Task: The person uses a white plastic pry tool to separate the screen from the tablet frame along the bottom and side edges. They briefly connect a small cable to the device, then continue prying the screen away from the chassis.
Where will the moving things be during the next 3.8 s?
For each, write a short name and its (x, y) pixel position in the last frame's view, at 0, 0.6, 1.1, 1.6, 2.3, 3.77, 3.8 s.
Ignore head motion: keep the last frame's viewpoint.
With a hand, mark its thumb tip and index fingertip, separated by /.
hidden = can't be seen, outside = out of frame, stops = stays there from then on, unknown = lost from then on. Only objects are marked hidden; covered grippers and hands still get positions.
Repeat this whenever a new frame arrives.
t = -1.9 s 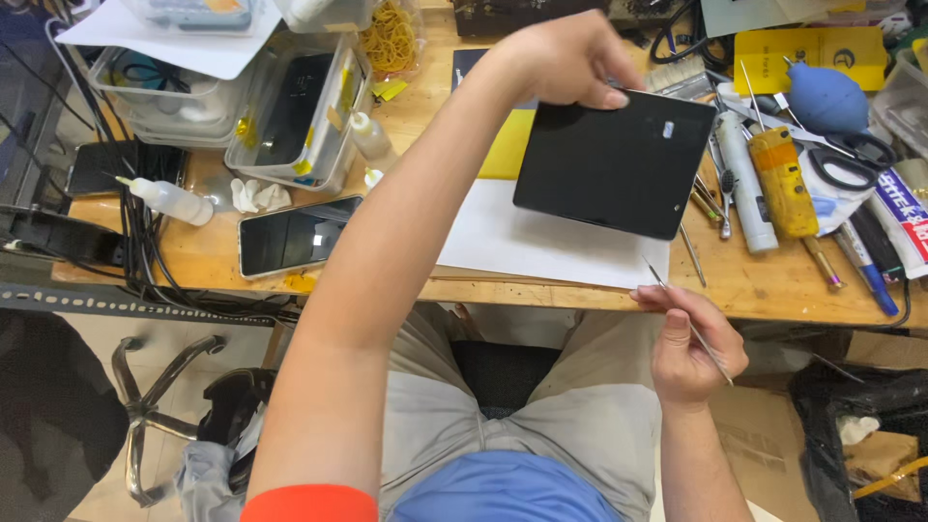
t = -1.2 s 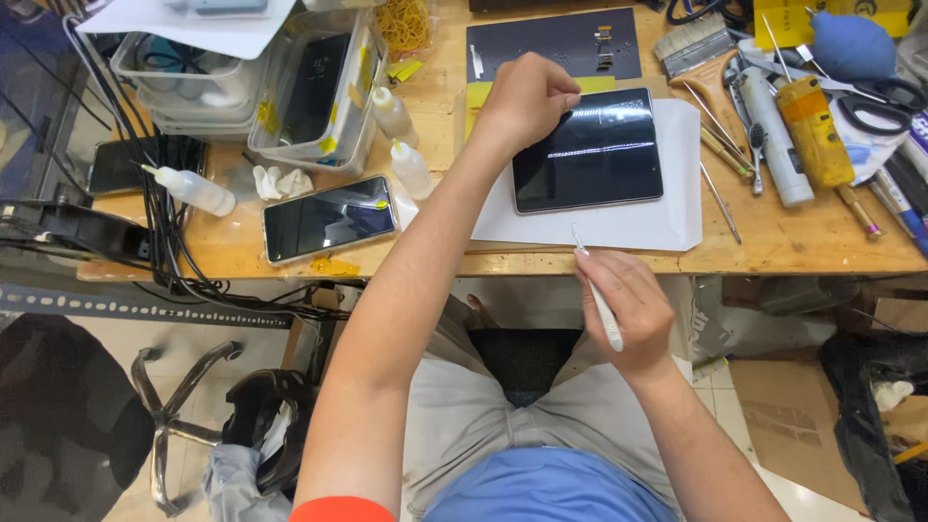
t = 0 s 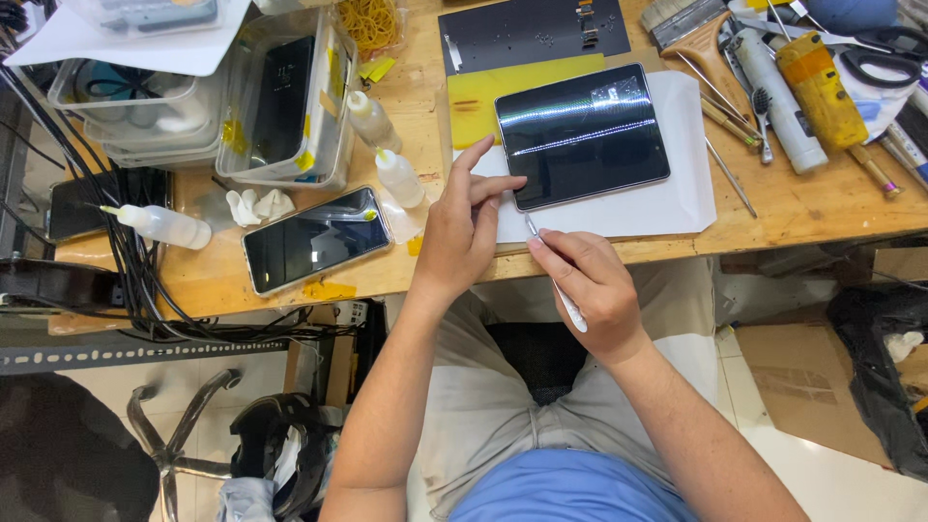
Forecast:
left hand: (491, 195)/(493, 141) (492, 197)/(493, 143) (490, 200)/(489, 140) (491, 198)/(491, 144) (491, 201)/(490, 143) (407, 201)/(356, 168) (412, 196)/(353, 157)
right hand: (549, 253)/(528, 246) (525, 252)/(524, 242) (527, 250)/(521, 238) (527, 250)/(521, 240) (522, 251)/(515, 234) (530, 253)/(521, 237) (530, 253)/(521, 238)

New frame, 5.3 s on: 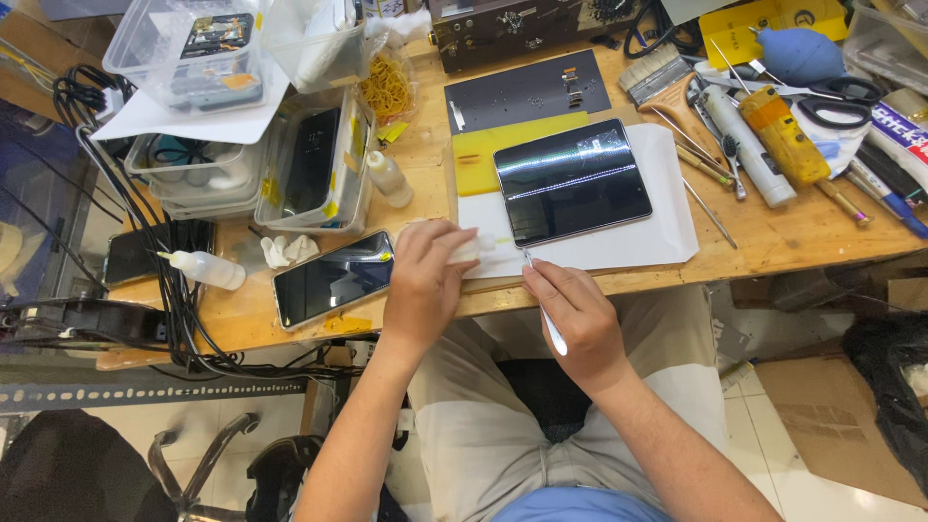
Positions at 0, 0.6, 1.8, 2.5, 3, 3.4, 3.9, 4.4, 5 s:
small translucent squeeze bottle: (467, 249) (424, 219) stops
left hand: (475, 256)/(475, 230) (483, 258)/(485, 227) (487, 242)/(491, 191) stops

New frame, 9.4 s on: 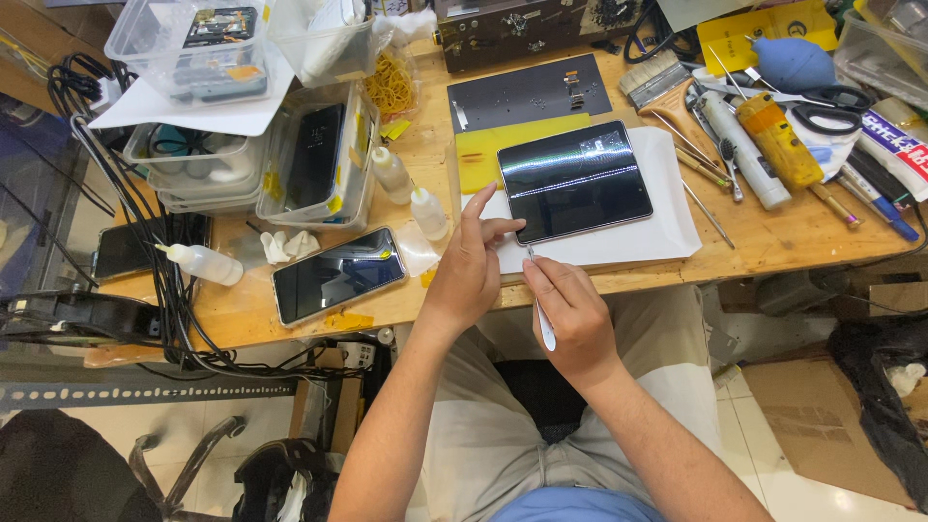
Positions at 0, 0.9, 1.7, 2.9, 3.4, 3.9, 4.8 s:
black-screen foldable tablet: (574, 183) (574, 183) (584, 187) (555, 195) stops
slim silvery-white pry tool: (541, 300) (638, 280) (715, 219) stops
left hand: (488, 242)/(494, 186) (497, 244)/(504, 194) (584, 222)/(554, 122) (519, 189)/(506, 211) (528, 205)/(487, 188) (531, 214)/(490, 184) (532, 216)/(495, 180)
right hand: (532, 276)/(521, 263) (631, 265)/(621, 250) (673, 252)/(670, 244) outside outside outside outside

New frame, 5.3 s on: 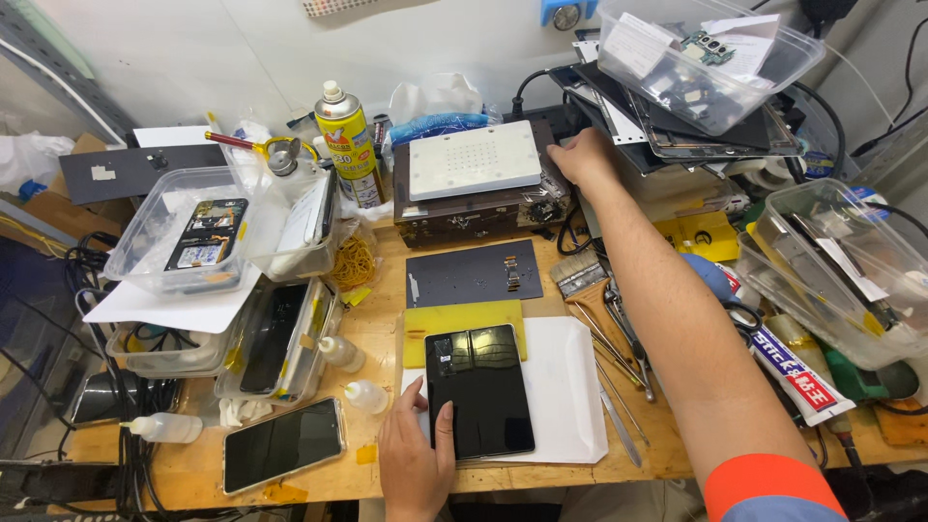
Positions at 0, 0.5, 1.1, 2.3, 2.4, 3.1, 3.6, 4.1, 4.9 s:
small metal razor blade: hidden hidden (562, 170) (541, 396) stops
left hand: (447, 410)/(420, 383) (448, 411)/(416, 383) (451, 405)/(417, 378) (492, 460)/(429, 393) (492, 461)/(429, 393) (493, 459)/(429, 393) (526, 454)/(506, 413) stops
right hand: (548, 149)/(574, 162) (534, 145)/(569, 154) (571, 157)/(579, 173) (544, 399)/(552, 405) (543, 399)/(551, 405) (540, 405)/(548, 406) (549, 407)/(551, 409) (544, 407)/(548, 409) (543, 410)/(542, 417)

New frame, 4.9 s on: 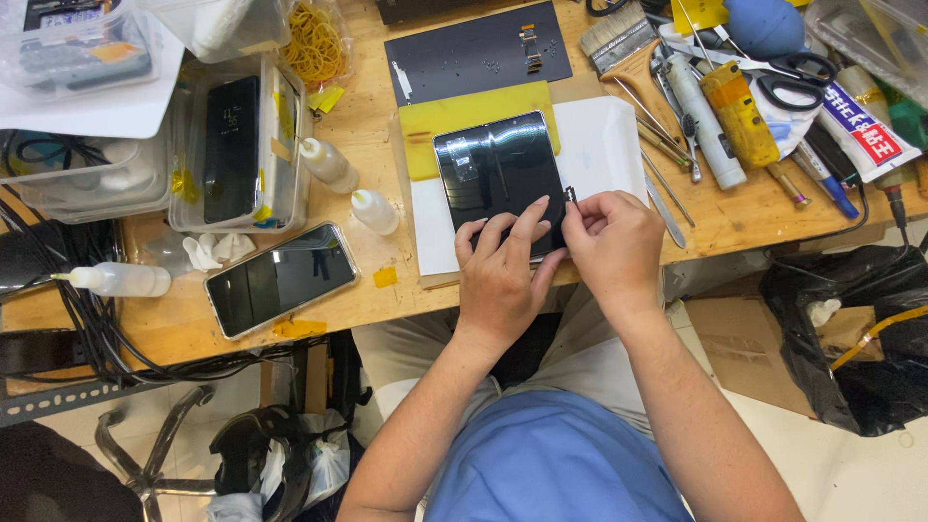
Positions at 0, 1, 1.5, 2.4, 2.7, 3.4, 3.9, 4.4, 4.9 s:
right hand: (575, 209)/(576, 216) (577, 204)/(581, 208) (576, 207)/(578, 216) (576, 200)/(583, 207) (576, 208)/(581, 212) (586, 196)/(589, 198) (581, 209)/(587, 205) (577, 211)/(583, 211) (579, 213)/(583, 212)

